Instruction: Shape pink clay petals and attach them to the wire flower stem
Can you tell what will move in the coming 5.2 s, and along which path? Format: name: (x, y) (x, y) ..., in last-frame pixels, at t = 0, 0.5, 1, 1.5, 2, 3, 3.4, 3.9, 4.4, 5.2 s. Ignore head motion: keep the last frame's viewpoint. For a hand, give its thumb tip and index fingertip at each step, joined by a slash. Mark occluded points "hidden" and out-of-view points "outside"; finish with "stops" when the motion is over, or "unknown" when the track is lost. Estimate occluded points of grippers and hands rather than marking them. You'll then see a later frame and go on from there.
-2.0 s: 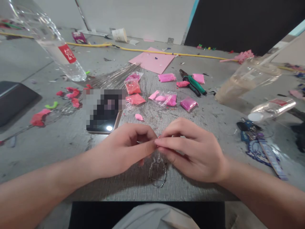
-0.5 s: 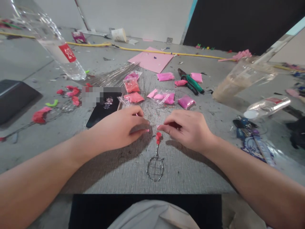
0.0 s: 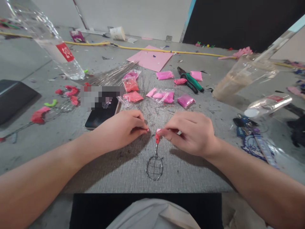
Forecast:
small pink clay rosebud: (147, 130) (150, 129) (155, 137) (158, 143) (157, 142) (158, 142) (159, 143) (159, 142) (159, 145) (157, 145)
tiny pink clay petal: (159, 130) (162, 137) (159, 139) (161, 146) (161, 147) (162, 145) (163, 144) hidden hidden hidden
left hand: (146, 130)/(146, 134) (150, 127)/(151, 132) (154, 136)/(158, 141) (157, 146)/(162, 144) (158, 140)/(160, 147) (158, 143)/(159, 146) (161, 145)/(162, 146) (157, 147)/(163, 145) (156, 148)/(162, 148) (153, 151)/(160, 147)
right hand: (159, 133)/(168, 135) (169, 139)/(173, 144) (167, 140)/(172, 147) (165, 146)/(171, 152) (163, 145)/(171, 154) (165, 146)/(174, 156) (166, 146)/(177, 157) (163, 144)/(179, 156) (163, 146)/(176, 157) (160, 147)/(173, 152)

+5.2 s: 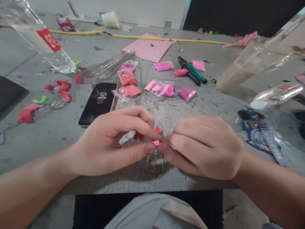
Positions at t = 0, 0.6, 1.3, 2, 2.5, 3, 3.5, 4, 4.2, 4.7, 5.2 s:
small pink clay rosebud: (157, 143) (158, 142) (157, 141) (158, 141) (157, 143) (154, 128) (145, 126) (143, 125) stops
oblong lump of pink clay: (132, 105) (132, 105) (132, 105) (132, 105) (132, 105) (133, 108) (134, 110) (135, 111) (142, 110) (154, 120) (149, 120)
left hand: (152, 150)/(161, 146) (153, 147)/(163, 148) (154, 146)/(163, 145) (156, 145)/(163, 149) (156, 141)/(162, 150) (152, 130)/(155, 136) (144, 125)/(149, 124) (134, 112)/(137, 110) (143, 113)/(144, 111) (158, 123)/(159, 123) (157, 123)/(156, 115)
right hand: (161, 145)/(175, 151) (160, 143)/(174, 151) (159, 142)/(173, 149) (159, 144)/(173, 152) (155, 151)/(176, 151) (163, 132)/(167, 138) (162, 111)/(169, 118) (171, 112)/(164, 112) (166, 115)/(159, 113) (160, 125)/(156, 124) (155, 128)/(151, 123)

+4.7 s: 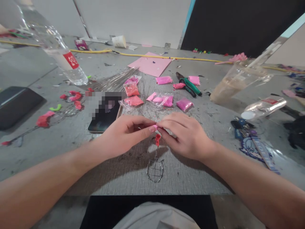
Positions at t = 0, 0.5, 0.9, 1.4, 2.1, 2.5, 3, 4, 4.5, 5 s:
oblong lump of pink clay: (155, 127) (152, 127) (151, 125) (146, 128) (150, 132) (145, 125) (145, 127) (134, 120) (137, 117) (134, 115)
left hand: (158, 130)/(160, 130) (158, 129)/(157, 123) (155, 127)/(155, 105) (157, 135)/(153, 123) (155, 129)/(157, 129) (153, 127)/(152, 123) (156, 132)/(154, 127) (143, 121)/(142, 122) (138, 119)/(144, 119) (143, 117)/(144, 115)
right hand: (160, 132)/(157, 131) (156, 134)/(153, 129) (159, 129)/(152, 124) (157, 140)/(146, 128) (157, 131)/(151, 131) (155, 130)/(151, 129) (155, 130)/(153, 129) (160, 118)/(160, 119) (162, 118)/(159, 117) (156, 123)/(157, 124)

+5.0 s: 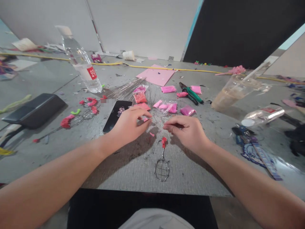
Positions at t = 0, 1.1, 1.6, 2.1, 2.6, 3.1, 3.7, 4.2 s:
tiny pink clay petal: hidden (159, 134) (162, 134) (161, 139) (160, 143) (162, 140) hidden hidden
left hand: (151, 121)/(152, 119) (161, 135)/(160, 140) (161, 135)/(161, 141) (160, 137)/(161, 141) (158, 145)/(159, 149) (161, 141)/(157, 147) (152, 137)/(156, 133) (155, 130)/(156, 132)
right hand: (163, 126)/(164, 127) (162, 140)/(156, 135) (165, 137)/(160, 136) (163, 139)/(156, 137) (159, 148)/(159, 141) (162, 142)/(162, 135) (168, 116)/(168, 124) (169, 115)/(169, 125)

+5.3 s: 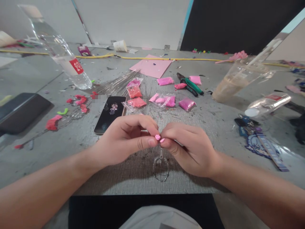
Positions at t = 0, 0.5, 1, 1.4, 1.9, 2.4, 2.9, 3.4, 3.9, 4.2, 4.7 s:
small pink clay rosebud: (158, 137) (158, 138) (160, 141) (159, 150) (158, 148) (158, 148) (156, 136) (157, 132) (160, 129) (161, 130) (166, 121)
left hand: (159, 143)/(159, 141) (159, 145)/(158, 143) (160, 146)/(165, 144) (161, 155)/(165, 155) (162, 156)/(165, 155) (159, 153)/(171, 149) (158, 142)/(164, 136) (160, 137)/(160, 135) (160, 135)/(164, 131) (160, 135)/(167, 135) (152, 119)/(157, 126)
right hand: (161, 144)/(161, 150) (162, 146)/(163, 152) (162, 148)/(173, 159) (159, 158)/(171, 163) (158, 156)/(168, 158) (158, 156)/(169, 157) (159, 148)/(167, 146) (161, 139)/(163, 139) (164, 134)/(162, 133) (166, 134)/(161, 134) (168, 122)/(165, 125)

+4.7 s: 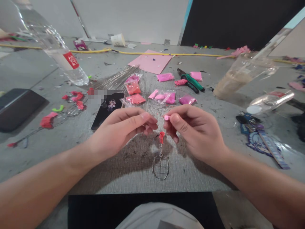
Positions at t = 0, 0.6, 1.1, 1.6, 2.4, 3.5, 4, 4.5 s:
small pink clay rosebud: (167, 118) (165, 113) (164, 114) (161, 115) (160, 119) hidden (167, 121) hidden
oblong lump of pink clay: (142, 114) (142, 114) (142, 114) (142, 115) (146, 115) (157, 126) (143, 118) (154, 119)
left hand: (151, 116)/(157, 123) (154, 119)/(151, 128) (141, 108)/(140, 112) (143, 116)/(145, 115) (150, 118)/(150, 112) (158, 127)/(157, 132) (149, 120)/(151, 120) (157, 122)/(153, 119)
right hand: (168, 119)/(165, 122) (167, 115)/(168, 113) (164, 116)/(165, 113) (161, 117)/(164, 114) (160, 119)/(162, 121) (161, 126)/(163, 130) (164, 114)/(165, 116) (156, 121)/(154, 123)

